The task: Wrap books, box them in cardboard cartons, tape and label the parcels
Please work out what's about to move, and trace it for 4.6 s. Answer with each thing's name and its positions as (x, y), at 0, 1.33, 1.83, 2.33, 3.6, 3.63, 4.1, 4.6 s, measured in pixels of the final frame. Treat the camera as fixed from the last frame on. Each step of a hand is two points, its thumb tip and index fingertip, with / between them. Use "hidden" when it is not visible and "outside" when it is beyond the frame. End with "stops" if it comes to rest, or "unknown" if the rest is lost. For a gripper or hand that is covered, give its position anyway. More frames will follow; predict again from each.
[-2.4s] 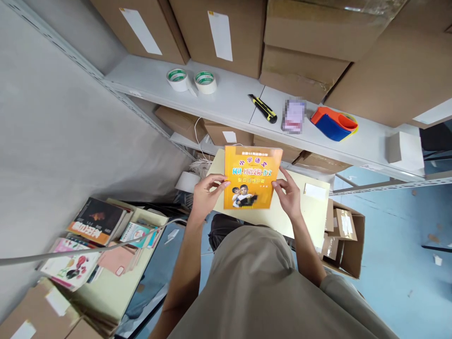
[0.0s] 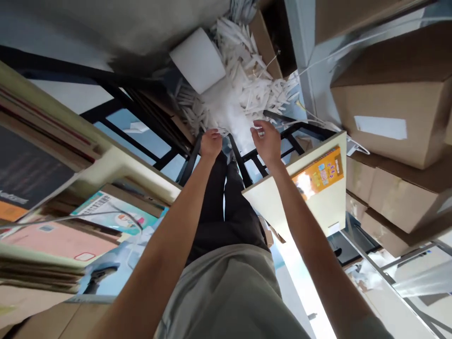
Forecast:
white foam wrap sheet: (230, 111) (225, 110) (225, 106) (226, 105) (351, 279) (348, 276) (335, 243) (338, 251)
right hand: (250, 127)/(249, 123) (239, 120)/(240, 118) (238, 115)/(239, 111) (237, 98)/(241, 93) (372, 234)/(366, 221) (372, 235)/(366, 222) (356, 239)/(344, 218) (341, 247)/(328, 237)

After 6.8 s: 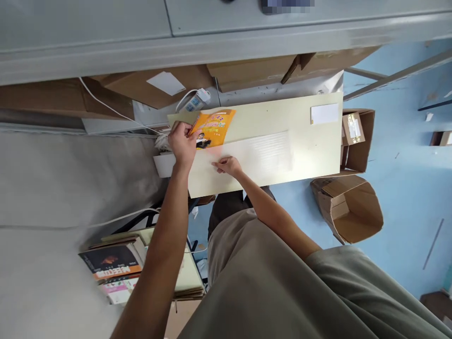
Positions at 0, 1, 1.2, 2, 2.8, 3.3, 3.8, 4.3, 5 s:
orange book: hidden (261, 155) (260, 155) (257, 155) (258, 153) (257, 154) (247, 162) (227, 164) (227, 167)
white foam wrap sheet: (244, 158) (235, 160) (233, 161) (236, 160) (268, 154) (267, 147) (246, 162) (226, 165) (225, 168)
right hand: (211, 163)/(218, 169) (285, 152)/(285, 152) (289, 149)/(289, 150) (273, 154)/(273, 158) (268, 142)/(270, 148) (265, 148)/(268, 141) (243, 147)/(243, 136) (214, 150)/(208, 143) (210, 151)/(205, 140)

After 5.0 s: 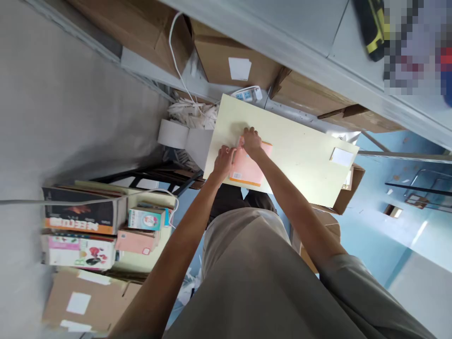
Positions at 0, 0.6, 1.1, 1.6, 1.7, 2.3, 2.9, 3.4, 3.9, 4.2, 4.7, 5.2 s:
yellow and black utility knife: (371, 21) (371, 21) (358, 22) (267, 163) (261, 165) (238, 147) (236, 145) (235, 150) (230, 175) (227, 190) (278, 175) outside
left hand: (230, 161)/(236, 151) (290, 92)/(311, 70) (271, 98)/(283, 86) (239, 163)/(241, 154) (240, 163)/(241, 154) (232, 152)/(234, 143) (229, 151)/(235, 138) (231, 151)/(235, 137) (227, 151)/(233, 134) (233, 150)/(231, 135) (236, 160)/(237, 137) (309, 87)/outside
right hand: (243, 143)/(241, 132) (321, 89)/(325, 66) (352, 52)/(348, 35) (264, 168)/(267, 161) (257, 170)/(259, 163) (235, 152)/(241, 141) (235, 153)/(240, 142) (231, 156)/(239, 146) (229, 185)/(234, 171) (227, 200)/(231, 186) (269, 187)/(283, 172) (356, 28)/(358, 16)

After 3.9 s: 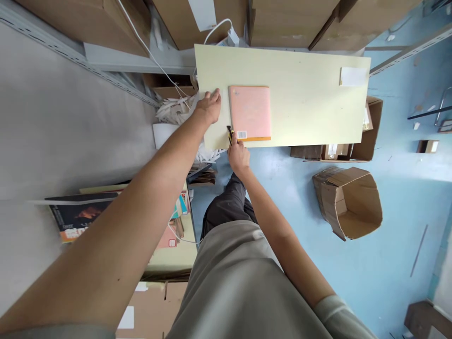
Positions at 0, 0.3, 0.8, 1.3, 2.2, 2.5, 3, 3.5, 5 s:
orange book: (250, 113) (250, 113) (250, 113) (250, 113) (249, 113) (252, 102) outside outside outside
white foam wrap sheet: (250, 112) (250, 112) (250, 112) (250, 112) (248, 111) (251, 100) outside outside outside
yellow and black utility knife: (231, 136) (234, 153) (283, 91) outside outside stops
left hand: (221, 116)/(220, 95) (226, 113)/(219, 96) (231, 112)/(223, 83) unknown
right hand: (234, 147)/(235, 131) (237, 164)/(236, 149) (277, 110)/(288, 89) outside (255, 102)/(262, 108) (254, 88)/(261, 102) outside outside outside/(372, 28)

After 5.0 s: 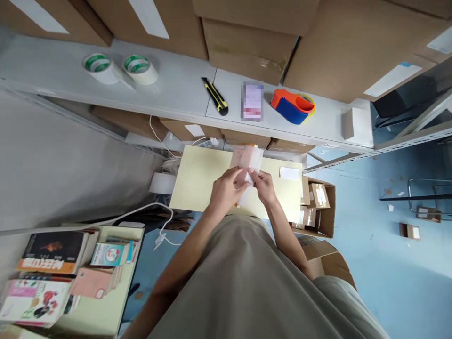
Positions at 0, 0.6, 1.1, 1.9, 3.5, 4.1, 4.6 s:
orange book: (246, 169) (206, 176) (198, 167) (190, 169) (199, 178) stops
white foam wrap sheet: (248, 169) (198, 173) (189, 162) (177, 169) (125, 268) (125, 268) hidden
flattened cardboard carton: hidden outside outside outside outside outside (153, 265)
left hand: (248, 183)/(246, 170) (196, 178)/(197, 175) (189, 171)/(192, 167) (183, 189)/(184, 182) outside outside (79, 334)/(102, 314)
right hand: (250, 169)/(247, 177) (221, 181)/(226, 177) (212, 173)/(216, 166) (202, 177)/(206, 167) outside outside (206, 239)/(223, 209)

